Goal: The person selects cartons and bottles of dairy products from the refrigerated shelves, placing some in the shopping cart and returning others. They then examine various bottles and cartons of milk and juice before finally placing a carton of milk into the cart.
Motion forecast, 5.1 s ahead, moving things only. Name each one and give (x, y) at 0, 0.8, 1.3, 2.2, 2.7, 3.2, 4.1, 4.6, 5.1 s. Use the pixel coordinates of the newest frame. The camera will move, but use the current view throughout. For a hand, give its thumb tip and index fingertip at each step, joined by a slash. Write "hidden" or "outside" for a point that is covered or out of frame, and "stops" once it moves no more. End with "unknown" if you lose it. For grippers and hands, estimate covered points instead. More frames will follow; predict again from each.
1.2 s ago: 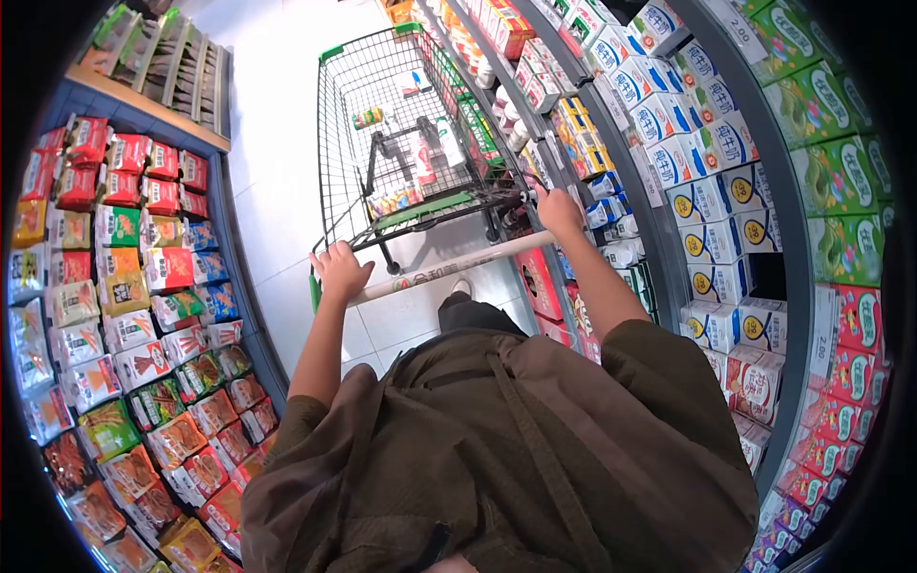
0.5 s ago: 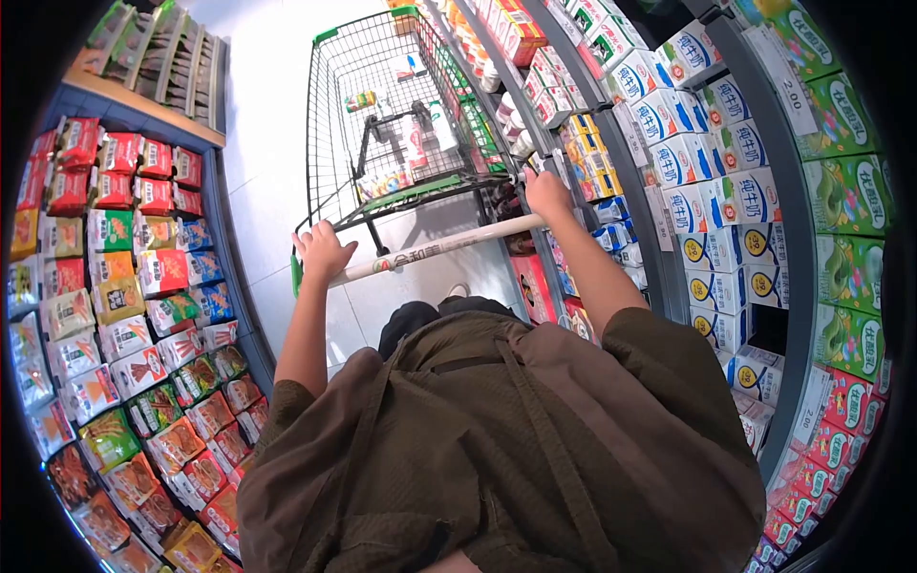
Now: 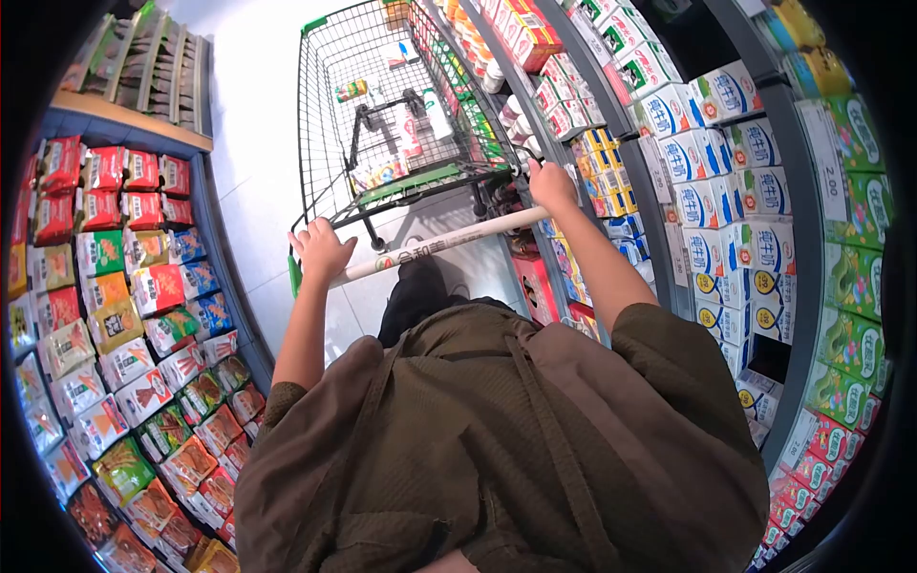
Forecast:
green-trimmed wire shopping cart: (396, 132) (369, 80) (385, 68) (407, 62) (406, 63) (402, 81) (386, 109) (392, 116) (384, 120)
yellow drink carton multipack: (378, 176) (378, 176) (383, 183) (381, 181) (389, 173) (435, 169) (536, 218) (596, 199) (594, 173)
left hand: (353, 241)/(322, 227) (332, 171)/(328, 179) (375, 160)/(365, 154) (376, 163)/(374, 155) (376, 158)/(372, 158) (405, 148)/(413, 132) (515, 200)/(527, 176) (381, 207)/(376, 194) (384, 210)/(372, 188)
right hand: (531, 160)/(543, 178) (523, 142)/(536, 160) (524, 144)/(536, 160) (525, 149)/(534, 162) (524, 147)/(537, 162) (517, 137)/(534, 146) (534, 232)/(535, 213) (588, 193)/(595, 190) (588, 179)/(603, 172)

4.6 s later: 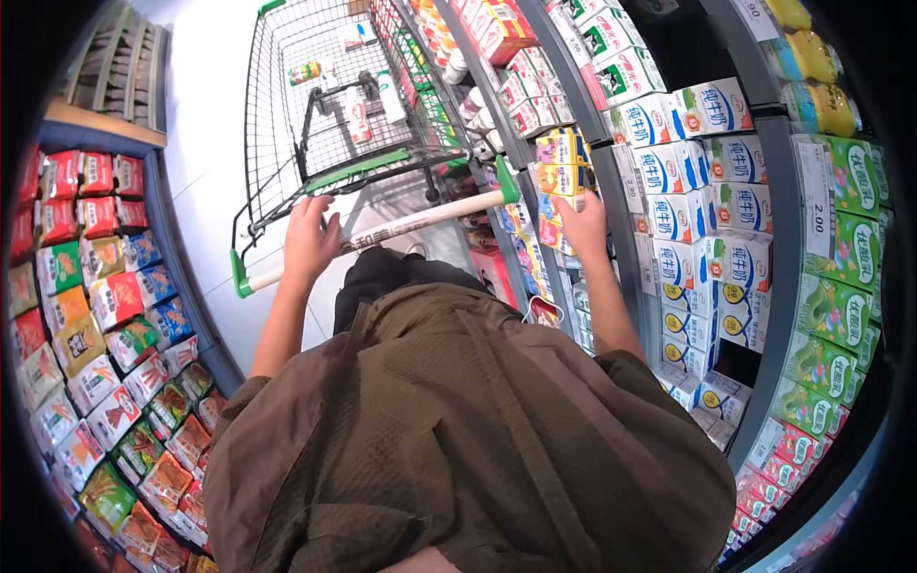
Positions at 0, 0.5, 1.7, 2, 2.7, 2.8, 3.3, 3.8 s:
yellow drink carton multipack: (560, 199) (558, 172) (566, 185) (561, 173) (564, 167) (564, 167) (564, 167) hidden
right hand: (554, 198)/(561, 194) (554, 181)/(569, 173) (557, 199)/(572, 191) (546, 183)/(564, 175) (510, 164)/(522, 157) (493, 169)/(507, 157) (475, 157)/(499, 139) (443, 82)/(451, 77)

